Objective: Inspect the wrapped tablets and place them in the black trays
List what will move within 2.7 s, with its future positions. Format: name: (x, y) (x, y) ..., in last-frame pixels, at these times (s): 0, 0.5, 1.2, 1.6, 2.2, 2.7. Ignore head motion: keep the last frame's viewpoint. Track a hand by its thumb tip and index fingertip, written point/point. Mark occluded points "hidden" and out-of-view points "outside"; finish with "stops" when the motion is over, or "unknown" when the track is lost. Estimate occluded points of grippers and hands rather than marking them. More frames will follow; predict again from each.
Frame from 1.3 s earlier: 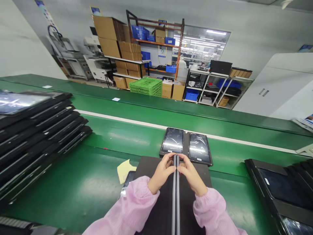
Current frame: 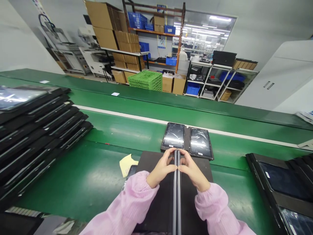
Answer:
left hand: (176, 166)/(177, 149) (176, 162)/(177, 149) (179, 184)/(179, 157) (180, 187)/(179, 159) stops
right hand: (178, 166)/(177, 150) (177, 162)/(177, 151) (180, 179)/(179, 159) (181, 179)/(181, 160) stops

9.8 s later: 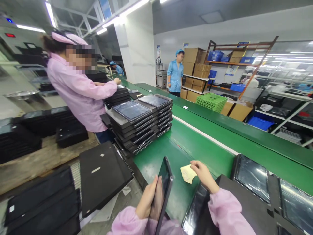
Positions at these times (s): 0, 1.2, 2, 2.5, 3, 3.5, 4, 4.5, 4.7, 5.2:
black tablet in clear plastic wrap: (162, 195) (165, 214) (165, 215) (166, 215) (163, 214) stops
left hand: (158, 175)/(165, 185) (159, 181)/(166, 189) (159, 182)/(165, 190) (159, 182)/(166, 190) (160, 181)/(164, 192) (159, 181)/(163, 191) stops
right hand: (193, 166)/(193, 169) (185, 207)/(180, 212) (185, 205)/(181, 208) (188, 203)/(184, 203) (173, 209)/(179, 216) (171, 209)/(178, 217) (179, 215)/(180, 226) (180, 218)/(178, 227) outside (182, 221)/(179, 226)

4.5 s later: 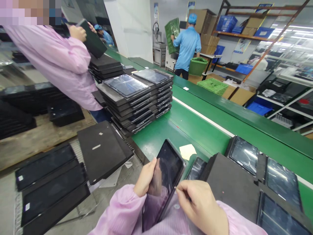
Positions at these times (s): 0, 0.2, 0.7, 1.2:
right hand: (180, 188)/(179, 196) (180, 203)/(175, 206) (183, 191)/(180, 196) (183, 185)/(180, 192)

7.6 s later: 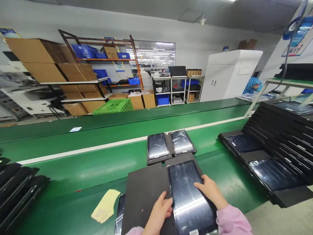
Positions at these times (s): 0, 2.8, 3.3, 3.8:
black tablet in clear plastic wrap: (190, 196) (174, 189) (171, 186) (172, 175)
right hand: (196, 183)/(198, 181) (179, 170)/(175, 166) (186, 163)/(183, 162) (188, 161)/(186, 159)

